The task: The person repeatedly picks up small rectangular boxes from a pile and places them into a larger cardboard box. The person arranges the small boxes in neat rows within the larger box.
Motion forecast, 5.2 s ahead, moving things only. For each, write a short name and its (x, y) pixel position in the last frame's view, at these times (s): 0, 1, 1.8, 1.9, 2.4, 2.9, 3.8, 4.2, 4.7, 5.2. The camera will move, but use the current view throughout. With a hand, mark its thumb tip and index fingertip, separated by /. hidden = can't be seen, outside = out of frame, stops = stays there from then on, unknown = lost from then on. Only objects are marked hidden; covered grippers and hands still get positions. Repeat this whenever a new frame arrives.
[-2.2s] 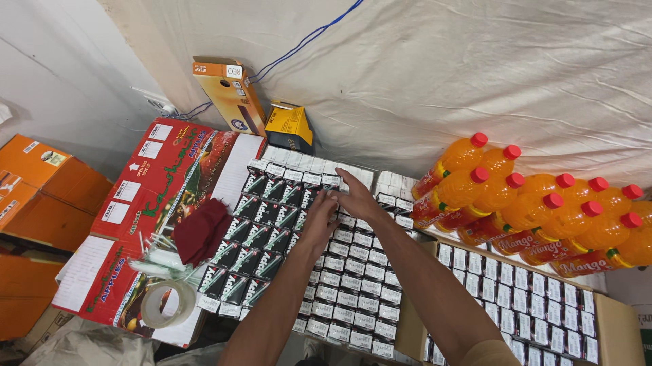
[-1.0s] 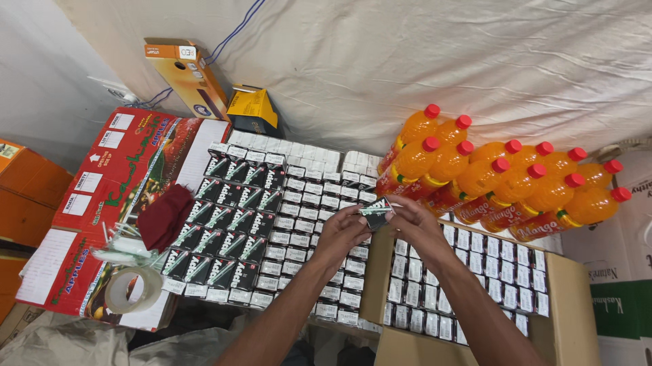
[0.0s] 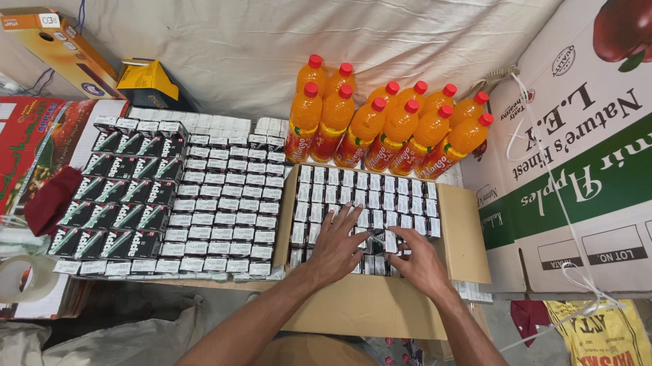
small black Appy drink carton: (385, 242) (371, 243) (372, 241) stops
small black Appy drink carton: (169, 129) (169, 129) (169, 129) (169, 129) (169, 129) (169, 129) (169, 129) (169, 129) (203, 132) (292, 178)
left hand: (359, 252)/(367, 237) (356, 253)/(366, 235) (354, 254)/(365, 236) (354, 254)/(365, 236) (353, 255)/(364, 233) (284, 214)/(285, 194) (164, 141)/(153, 132) (163, 135)/(152, 129) (194, 127)/(197, 133) (291, 169)/(292, 169)
right hand: (391, 259)/(389, 228) (373, 255)/(371, 234) (376, 258)/(376, 235) (376, 258)/(376, 235) (381, 252)/(382, 235) (315, 222)/(310, 208) (184, 135)/(188, 117) (181, 136)/(183, 122) (205, 140)/(207, 123) (295, 194)/(296, 159)

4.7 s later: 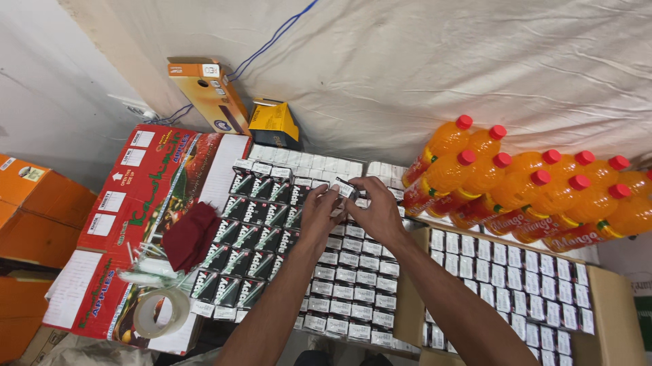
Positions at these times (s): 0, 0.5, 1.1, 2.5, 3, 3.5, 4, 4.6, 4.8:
small black Appy drink carton: (343, 190) (445, 257) (555, 336) (538, 336) stops
left hand: (338, 186)/(329, 185) (445, 247)/(437, 241) (573, 333)/(553, 314) (521, 344)/(527, 328) (541, 354)/(539, 321) (442, 294)/(438, 267) (312, 222)/(304, 197) (279, 194)/(268, 180) (280, 192)/(269, 179)
right hand: (347, 200)/(350, 181) (453, 279)/(455, 239) (566, 364)/(567, 321) (538, 352)/(539, 328) (546, 348)/(564, 318) (450, 291)/(456, 258) (332, 217)/(333, 187) (289, 179)/(299, 157) (288, 181)/(296, 163)

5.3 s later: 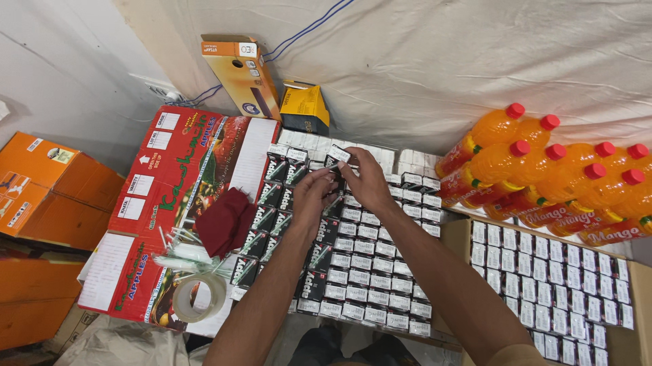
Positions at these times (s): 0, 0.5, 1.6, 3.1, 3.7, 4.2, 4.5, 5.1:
small black Appy drink carton: (337, 159) (424, 203) (650, 345) (600, 338) (596, 333) stops
left hand: (329, 179)/(330, 169) (408, 210)/(403, 201) (621, 351)/(626, 329) (585, 365)/(596, 337) (531, 332)/(537, 298) (411, 283)/(413, 249) (346, 241)/(340, 211) (306, 186)/(286, 157)
right hand: (342, 163)/(346, 150) (440, 209)/(438, 193) outside (602, 358)/(603, 322) (598, 343)/(586, 310) (436, 281)/(429, 243) (368, 225)/(362, 191) (304, 164)/(305, 141)

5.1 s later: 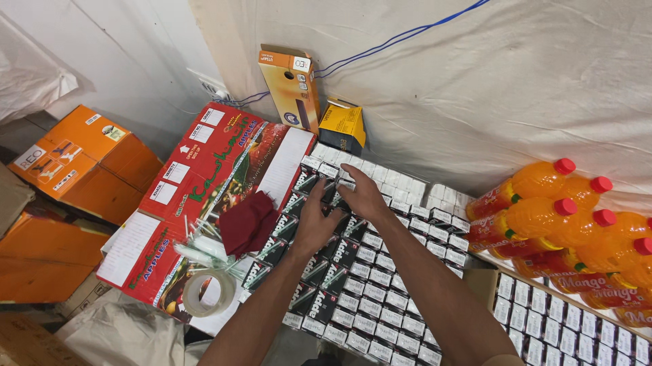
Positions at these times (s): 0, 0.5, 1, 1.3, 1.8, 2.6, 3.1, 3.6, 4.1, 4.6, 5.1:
small black Appy drink carton: (328, 172) (330, 173) (382, 202) (439, 251) outside outside outside outside outside stops
left hand: (337, 209)/(322, 176) (339, 200)/(321, 169) (387, 217)/(374, 191) (441, 270)/(433, 238) outside/(578, 356) outside outside outside outside (464, 334)/(483, 304) (351, 259)/(352, 226)
right hand: (338, 185)/(343, 162) (334, 179)/(337, 161) (389, 210)/(397, 197) (447, 269)/(454, 249) outside outside outside outside outside (501, 352)/(499, 314) (373, 244)/(371, 217)

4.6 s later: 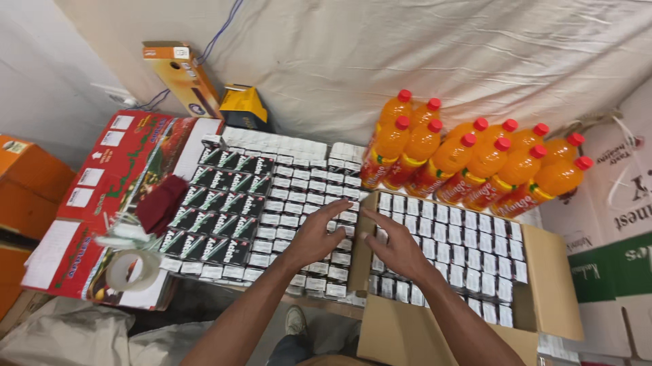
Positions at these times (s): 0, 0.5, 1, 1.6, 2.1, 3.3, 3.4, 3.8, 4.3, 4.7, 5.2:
small black Appy drink carton: (211, 141) (211, 141) (211, 141) (215, 133) (255, 135) (448, 225) (463, 234) (522, 262) (535, 286) (536, 289) (522, 288)
left hand: (341, 231)/(352, 204) (244, 197)/(243, 171) (212, 153)/(202, 133) (209, 148)/(199, 125) (250, 144)/(244, 117) (440, 236)/(449, 203) (455, 245)/(464, 212) (509, 276)/(523, 239) (537, 303)/(544, 264) (533, 310)/(546, 272) (512, 304)/(527, 278)
right hand: (367, 234)/(363, 208) (264, 183)/(262, 164) (224, 147)/(227, 132) (222, 139)/(221, 122) (261, 142)/(268, 128) (449, 239)/(461, 225) (464, 246)/(475, 233) (524, 278)/(539, 263) (537, 299)/(552, 289) (533, 302)/(550, 298) (518, 300)/(531, 295)

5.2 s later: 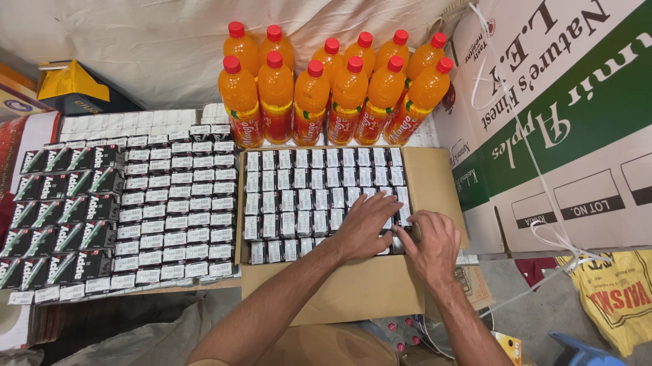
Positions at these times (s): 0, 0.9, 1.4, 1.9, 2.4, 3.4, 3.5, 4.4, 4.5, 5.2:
small black Appy drink carton: (94, 264) (94, 264) (94, 264) (94, 264) (98, 261) (118, 248) (126, 245) (257, 237) (259, 242) (255, 247)
left hand: (389, 237)/(402, 206) (302, 228)/(308, 203) (171, 246)/(173, 218) (116, 269)/(117, 240) (88, 285)/(82, 259) (99, 273)/(92, 256) (108, 272)/(101, 251) (244, 258)/(249, 227) (246, 262)/(251, 231) (244, 265)/(242, 229)
right hand: (397, 229)/(409, 222) (313, 218)/(309, 202) (188, 252)/(173, 232) (133, 263)/(124, 246) (102, 278)/(94, 249) (113, 274)/(107, 229) (127, 269)/(115, 225) (255, 261)/(252, 223) (259, 263)/(257, 227) (258, 261)/(254, 236)

